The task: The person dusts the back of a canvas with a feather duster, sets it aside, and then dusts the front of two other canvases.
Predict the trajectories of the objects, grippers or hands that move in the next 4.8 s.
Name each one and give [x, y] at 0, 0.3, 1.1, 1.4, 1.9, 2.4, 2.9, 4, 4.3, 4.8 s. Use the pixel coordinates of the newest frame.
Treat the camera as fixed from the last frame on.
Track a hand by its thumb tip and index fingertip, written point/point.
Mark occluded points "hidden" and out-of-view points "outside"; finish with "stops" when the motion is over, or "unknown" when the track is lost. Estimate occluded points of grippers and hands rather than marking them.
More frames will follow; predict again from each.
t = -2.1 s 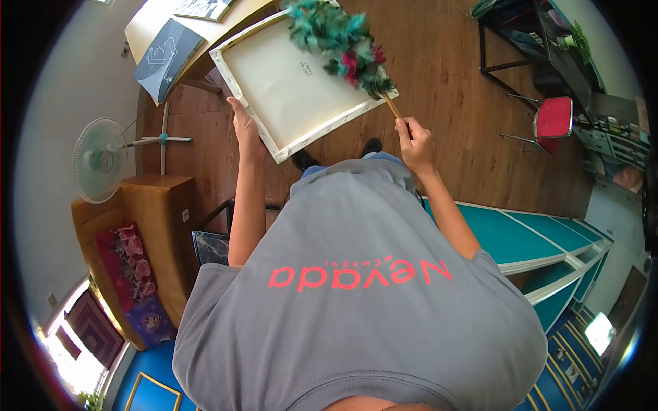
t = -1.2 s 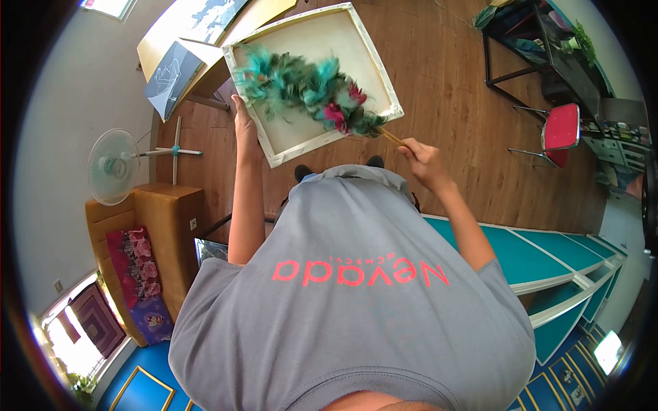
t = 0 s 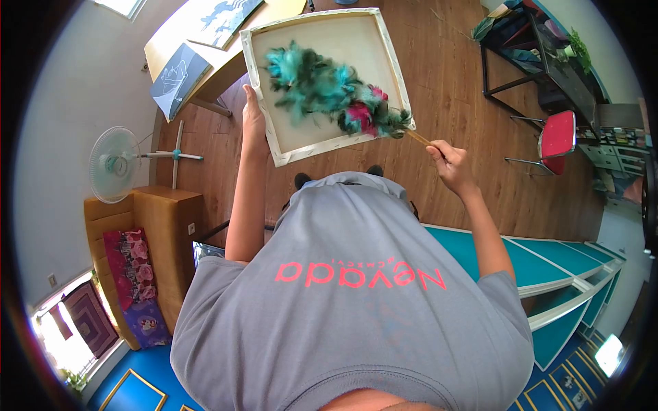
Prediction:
large stretched canvas with wooden frame: [326, 82] [322, 83] [307, 95] [303, 92] [318, 103] [315, 106] [318, 87] [321, 78] [318, 74] [316, 71]
green and pink feather duster: [337, 96] [322, 75] [376, 53] [390, 48] [331, 64] [322, 65] [317, 67] [331, 124] [326, 130] [320, 116]
left hand: [246, 87]/[274, 83] [240, 97]/[268, 89] [221, 106]/[250, 99] [213, 103]/[243, 96] [218, 89]/[248, 88] [211, 94]/[247, 88] [216, 87]/[245, 80] [216, 75]/[252, 67] [214, 75]/[253, 68] [213, 81]/[253, 73]
right hand: [429, 148]/[432, 147] [392, 154]/[391, 157] [440, 145]/[437, 150] [438, 153]/[436, 157] [422, 141]/[424, 143] [408, 143]/[407, 147] [405, 142]/[406, 148] [440, 146]/[445, 144] [436, 150]/[441, 146] [433, 149]/[437, 145]

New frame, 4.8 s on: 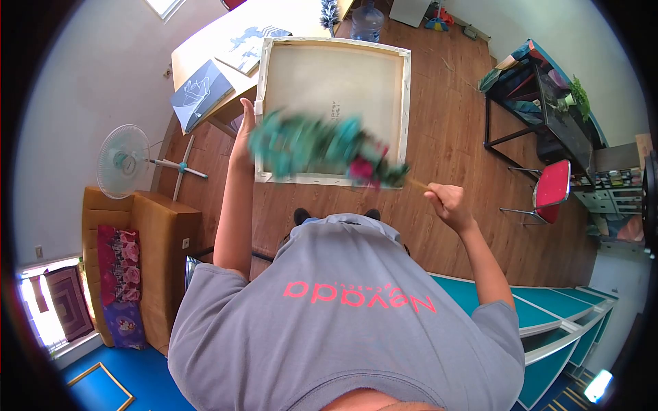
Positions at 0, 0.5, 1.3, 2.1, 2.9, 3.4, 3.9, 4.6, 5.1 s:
large stretched canvas with wooden frame: [333, 108] [327, 110] [328, 99] [325, 100] [326, 98] [319, 103] [320, 95] [322, 94] [317, 98]
green and pink feather duster: [331, 149] [367, 97] [302, 122] [327, 107] [358, 88] [373, 101] [348, 108] [319, 132] [378, 86]
left hand: [242, 100]/[277, 99] [237, 104]/[274, 102] [254, 114]/[283, 110] [249, 113]/[278, 107] [245, 115]/[277, 108] [243, 117]/[276, 113] [241, 110]/[265, 106] [240, 111]/[265, 102] [239, 114]/[268, 107]
right hand: [429, 188]/[433, 186] [424, 184]/[426, 185] [376, 198]/[373, 212] [387, 185]/[384, 197] [405, 173]/[402, 181] [412, 180]/[411, 187] [407, 180]/[406, 185] [399, 182]/[401, 183] [412, 175]/[412, 180]

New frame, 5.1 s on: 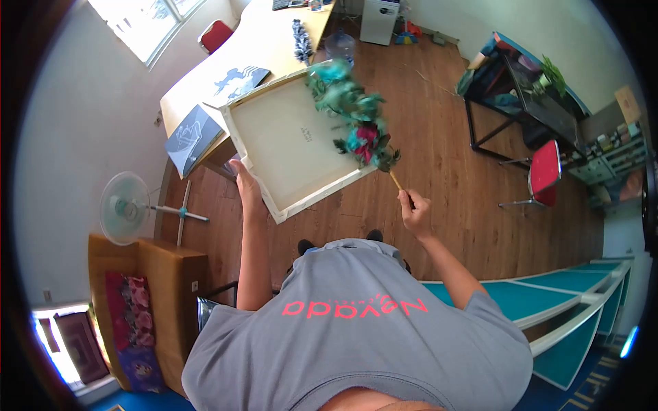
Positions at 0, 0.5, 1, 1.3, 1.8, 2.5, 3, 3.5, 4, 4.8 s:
large stretched canvas with wooden frame: [301, 137] [310, 151] [294, 159] [277, 166] [263, 174] [257, 163] [271, 128] [252, 125] [229, 129] [231, 163]
green and pink feather duster: [355, 116] [306, 136] [277, 178] [269, 174] [245, 147] [254, 195] [287, 172] [293, 138] [296, 135] [233, 97]
left hand: [232, 161]/[258, 151] [236, 168]/[269, 162] [220, 187]/[251, 174] [211, 195]/[241, 180] [206, 195]/[237, 185] [200, 187]/[222, 178] [210, 165]/[238, 150] [216, 165]/[231, 154] [194, 174]/[204, 162] [193, 209]/[205, 198]
right hand: [400, 194]/[401, 198] [381, 197]/[383, 202] [366, 212]/[369, 214] [352, 213]/[355, 216] [308, 199]/[312, 204] [328, 199]/[332, 206] [368, 133]/[374, 137] [373, 108]/[377, 113] [382, 111]/[384, 120] [314, 108]/[315, 120]

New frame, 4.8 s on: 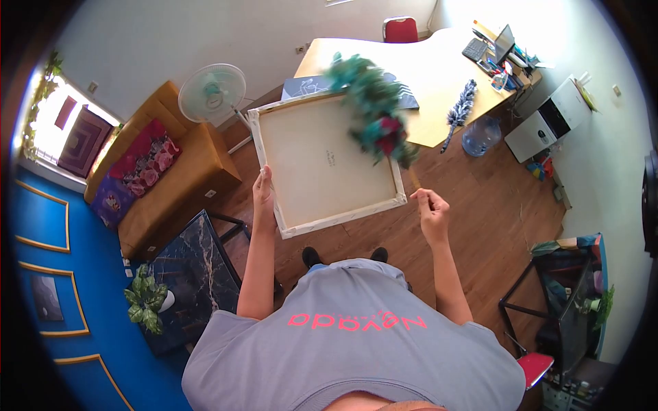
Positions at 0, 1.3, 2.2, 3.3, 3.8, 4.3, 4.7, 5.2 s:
large stretched canvas with wooden frame: [326, 161] [291, 161] [259, 146] [290, 161] [286, 163] [291, 164] [288, 172] [285, 187]
green and pink feather duster: [376, 111] [275, 199] [310, 206] [354, 87] [359, 98] [347, 106] [328, 115] [305, 142]
left hand: [264, 167]/[281, 165] [223, 199]/[243, 183] [199, 182]/[221, 165] [220, 175]/[243, 165] [236, 175]/[240, 164] [268, 177]/[264, 167] [268, 180]/[264, 173] [269, 183]/[265, 179]
right hand: [425, 188]/[416, 196] [371, 215]/[373, 219] [407, 227]/[404, 230] [425, 169]/[413, 178] [447, 160]/[439, 169] [426, 160]/[419, 172] [420, 171]/[414, 181] [409, 187]/[406, 196]

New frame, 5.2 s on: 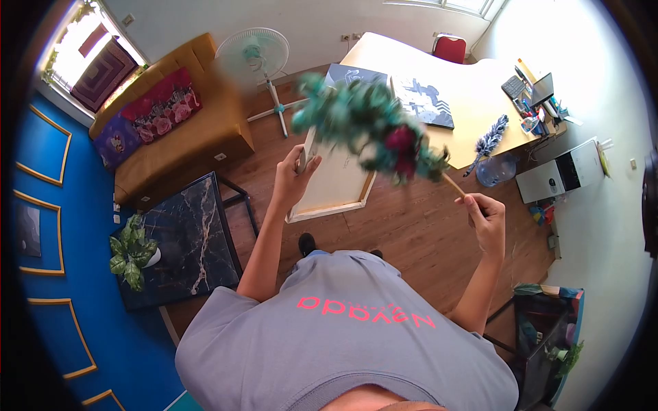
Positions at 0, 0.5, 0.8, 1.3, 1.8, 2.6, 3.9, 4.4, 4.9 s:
large stretched canvas with wooden frame: [334, 167] [348, 150] [369, 155] [381, 162] [381, 182] [309, 89] [319, 107] [331, 123] [307, 137]
green and pink feather duster: [374, 128] [452, 104] [458, 131] [492, 137] [456, 85] [334, 142] [425, 91] [425, 96] [390, 68]
left hand: [319, 159]/[313, 153] [318, 150]/[316, 148] [327, 163]/[329, 163] [366, 217]/[356, 188] [309, 174]/[342, 185] [253, 129]/[267, 116] [260, 153]/[270, 139] [276, 162]/[285, 148] [261, 179]/[262, 166]
right hand: [464, 198]/[457, 205] [449, 181]/[439, 189] [444, 187]/[433, 187] [461, 164]/[451, 167] [452, 134]/[445, 141] [399, 218]/[402, 217] [463, 192]/[452, 199] [453, 177]/[445, 186] [443, 156]/[436, 166]

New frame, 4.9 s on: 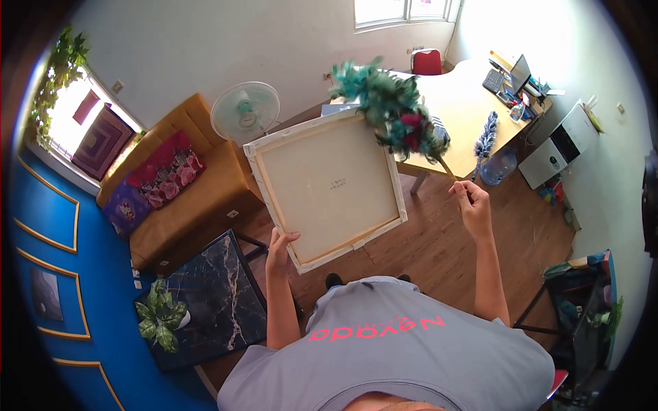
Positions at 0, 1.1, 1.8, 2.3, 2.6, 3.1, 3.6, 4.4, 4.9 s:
large stretched canvas with wooden frame: [329, 188] [328, 195] [373, 114] [375, 105] [369, 103] [332, 128] [309, 142] [287, 161] [277, 181]
green and pink feather duster: [395, 110] [341, 144] [444, 85] [448, 61] [443, 28] [329, 33] [307, 64] [346, 87] [424, 115]
left hand: [293, 235]/[291, 222] [308, 214]/[310, 213] [340, 145]/[335, 138] [351, 133]/[343, 134] [339, 130]/[353, 140] [318, 132]/[336, 133] [312, 156]/[328, 160] [295, 174]/[308, 176] [292, 196]/[302, 196]
right hand: [458, 182]/[453, 192] [426, 205]/[418, 218] [443, 126]/[435, 132] [442, 100]/[436, 107] [437, 75]/[435, 80] [381, 85]/[386, 85] [368, 93]/[370, 101] [406, 116]/[406, 125] [437, 145]/[432, 150]

